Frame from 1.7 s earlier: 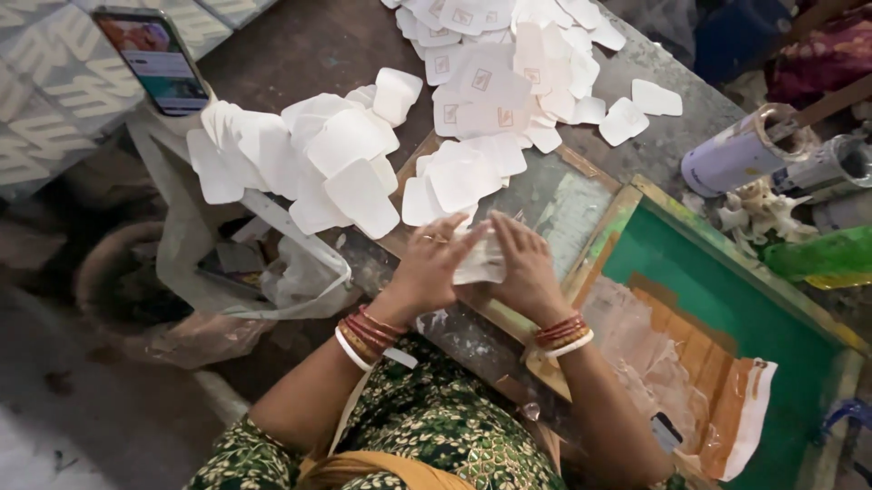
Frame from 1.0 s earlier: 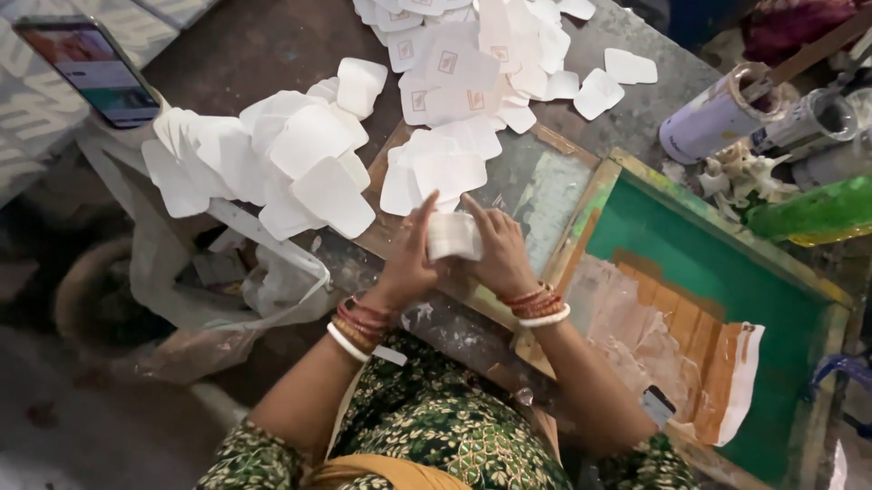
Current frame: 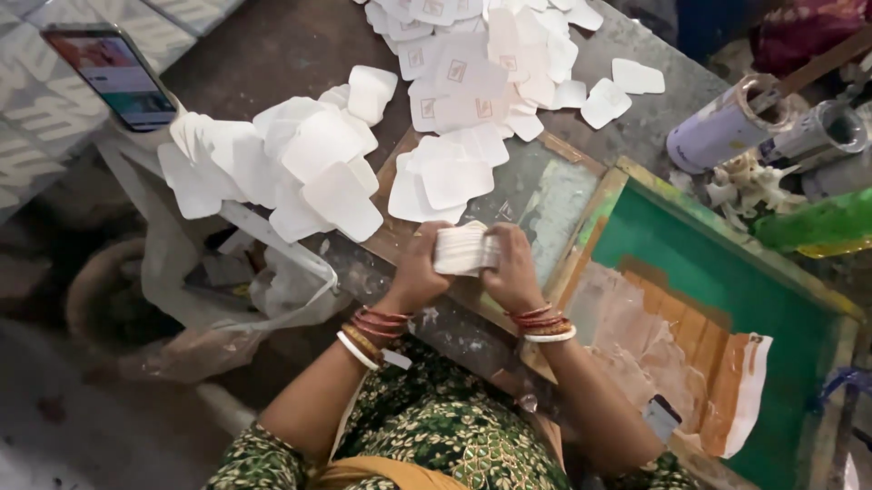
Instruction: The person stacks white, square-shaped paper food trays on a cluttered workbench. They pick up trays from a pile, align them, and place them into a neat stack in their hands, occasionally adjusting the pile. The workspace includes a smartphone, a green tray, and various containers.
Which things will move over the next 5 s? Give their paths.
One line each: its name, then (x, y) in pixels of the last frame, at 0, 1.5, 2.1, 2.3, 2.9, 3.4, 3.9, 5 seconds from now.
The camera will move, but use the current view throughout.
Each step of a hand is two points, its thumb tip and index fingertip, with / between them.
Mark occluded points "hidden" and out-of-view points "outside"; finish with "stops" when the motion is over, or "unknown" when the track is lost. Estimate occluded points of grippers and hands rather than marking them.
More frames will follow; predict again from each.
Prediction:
thick squared stack of white paper trays: (465, 250) (548, 175) stops
uneven stack of white paper trays: hidden hidden (381, 310) (368, 307) (375, 314) (302, 295) (368, 325) (405, 306)
loose bunch of white paper trays: (439, 181) (437, 251) (440, 251) (435, 250) (439, 247) (433, 252) (416, 260) (416, 260)
left hand: (450, 269)/(452, 230) (399, 242)/(396, 226) (382, 316)/(392, 277) (369, 307)/(382, 292) (378, 308)/(388, 283) (305, 295)/(289, 245) (367, 304)/(360, 281) (419, 291)/(402, 264)
right hand: (491, 263)/(493, 219) (469, 276)/(467, 245) (414, 307)/(406, 307) (412, 302)/(420, 294) (407, 317)/(413, 315) (422, 302)/(414, 279) (389, 359)/(374, 351) (425, 318)/(430, 309)

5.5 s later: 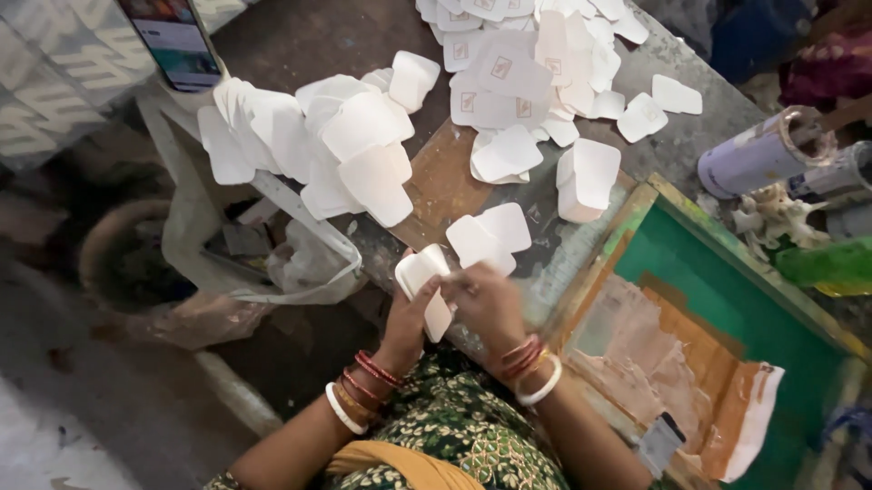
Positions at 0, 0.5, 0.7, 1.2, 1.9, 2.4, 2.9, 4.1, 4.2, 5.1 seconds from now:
uneven stack of white paper trays: (426, 289) (420, 303) (414, 291) (413, 296) (415, 296) (401, 279) (405, 280) (407, 282) (405, 283) (395, 287)
left hand: (433, 283)/(414, 251) (419, 281)/(431, 269) (383, 266)/(427, 257) (418, 279)/(425, 261) (417, 279)/(433, 273) (399, 273)/(421, 265) (409, 270)/(426, 255) (417, 271)/(426, 259) (416, 272)/(425, 262) (391, 280)/(407, 256)
right hand: (447, 288)/(446, 280) (477, 250)/(481, 235) (443, 299)/(436, 290) (485, 237)/(492, 231) (466, 245)/(471, 220) (449, 235)/(445, 226) (506, 194)/(506, 185) (460, 255)/(481, 248) (461, 251)/(480, 245) (527, 166)/(532, 159)

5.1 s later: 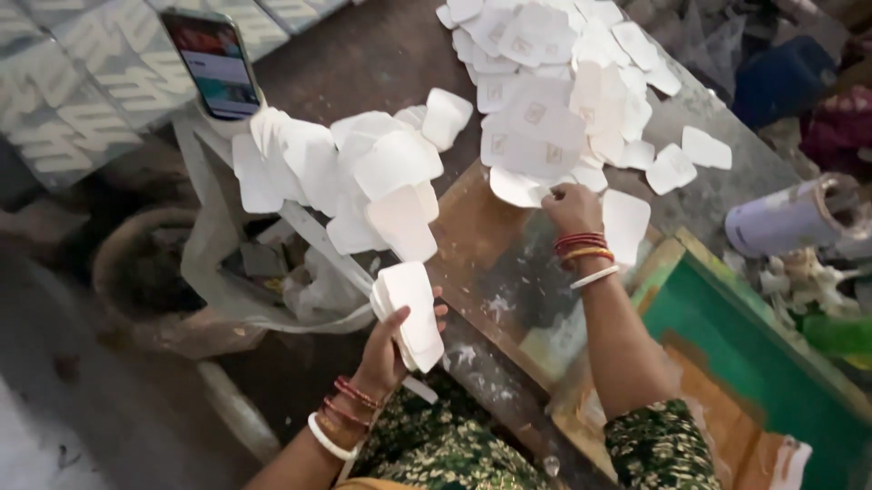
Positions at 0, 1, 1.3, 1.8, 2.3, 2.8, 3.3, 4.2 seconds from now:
uneven stack of white paper trays: (410, 314) (424, 330) (424, 322) (430, 330) (423, 337) (422, 335) (462, 291) (443, 343)
cream paper with handwriting: hidden (459, 98) (459, 98) (459, 98) (459, 98) (459, 98) (459, 98) (477, 123)
small bunch of white paper trays: (444, 118) (425, 139) (441, 135) (515, 294) (515, 294) (515, 294) (530, 264) (503, 289)
left hand: (407, 308)/(423, 283) (429, 329)/(446, 311) (431, 322)/(448, 303) (436, 331)/(452, 309) (428, 340)/(447, 314) (426, 339)/(442, 311) (487, 316)/(462, 252) (453, 345)/(469, 328)
right hand: (547, 196)/(552, 190) (444, 169)/(421, 120) (457, 177)/(467, 161) (508, 190)/(511, 183) (482, 127)/(470, 108) (507, 140)/(510, 140) (509, 286)/(506, 254) (492, 146)/(490, 138)

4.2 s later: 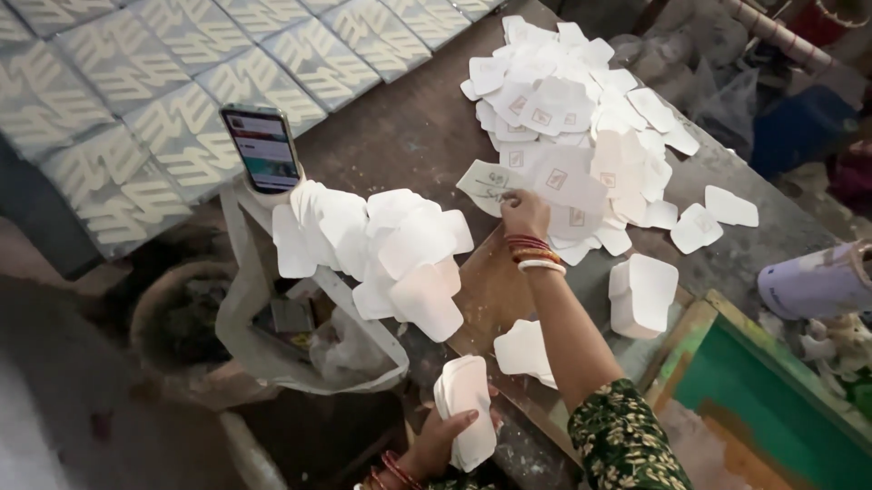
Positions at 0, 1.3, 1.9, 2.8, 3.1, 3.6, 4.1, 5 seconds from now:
uneven stack of white paper trays: (465, 410) (457, 400) (464, 407) (473, 402) (466, 404) (471, 400) (484, 388) (462, 404)
cream paper with handwriting: (490, 186) (482, 219) stops
small bunch of white paper trays: (523, 351) (529, 378) (545, 373) (530, 378) (531, 375) (553, 382) (553, 382) (542, 372)
left hand: (474, 412)/(490, 392) (460, 381)/(486, 384) (464, 394)/(488, 378) (473, 413)/(498, 389) (464, 409)/(489, 383) (453, 376)/(497, 369) (457, 370)/(495, 357) (456, 382)/(485, 375)
right hand: (507, 201)/(505, 193) (547, 378)/(540, 352) (562, 370)/(560, 352) (533, 398)/(519, 364) (528, 395)/(521, 369) (555, 358)/(558, 346) (483, 408)/(498, 375) (543, 391)/(541, 370)

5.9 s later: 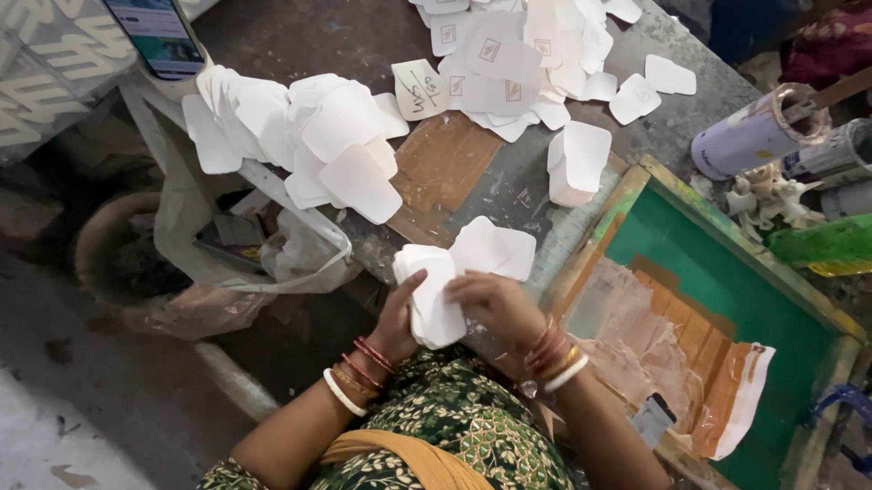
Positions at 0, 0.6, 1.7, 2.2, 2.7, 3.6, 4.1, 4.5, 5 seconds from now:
uneven stack of white paper trays: (431, 294) (421, 301) (431, 293) (433, 297) (419, 293) (422, 297) (422, 307) (360, 294) (348, 291)
small bunch of white paper trays: (493, 250) (481, 249) (493, 247) (496, 255) (486, 273) (488, 281) (463, 275) hidden hidden
left hand: (417, 273)/(448, 269) (398, 270)/(443, 272) (425, 271)/(452, 270) (411, 266)/(450, 262) (415, 276)/(449, 276) (412, 278)/(441, 270) (401, 272)/(445, 272) (329, 281)/(378, 260) (324, 277)/(364, 260)
right hand: (466, 306)/(449, 301) (490, 255)/(490, 245) (494, 274)/(497, 249) (493, 279)/(485, 271) (471, 267)/(482, 231) (471, 301)/(467, 284) (495, 270)/(486, 260) (402, 225)/(404, 196) (350, 174)/(375, 108)

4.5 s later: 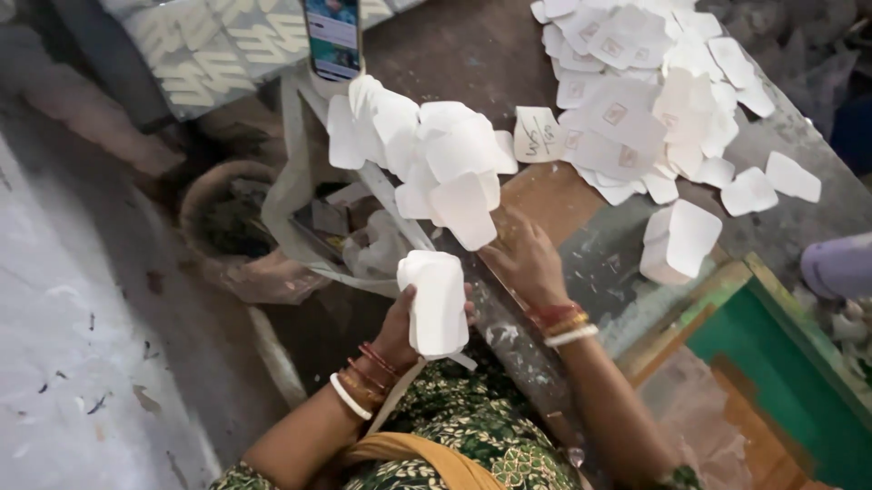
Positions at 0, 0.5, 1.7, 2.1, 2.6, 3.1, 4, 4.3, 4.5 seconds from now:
uneven stack of white paper trays: (435, 302) (423, 296) (502, 319) (495, 318) (472, 305) (477, 304) (489, 305) stops
large fanned bunch of white paper trays: (461, 178) (457, 168) (563, 266) (567, 265) (566, 269) (571, 267) (598, 281) stops
left hand: (411, 283)/(458, 275) (405, 278)/(443, 272) (504, 304)/(531, 308) (493, 302)/(521, 303) (454, 287)/(496, 288) (462, 282)/(505, 283) (482, 292)/(508, 288) stops
right hand: (489, 248)/(497, 221) (450, 188)/(488, 133) (609, 309)/(613, 301) (574, 318)/(593, 285) (539, 280)/(545, 268) (551, 306)/(552, 300) (518, 310)/(523, 298) (560, 296)/(576, 271) (566, 294)/(576, 276)

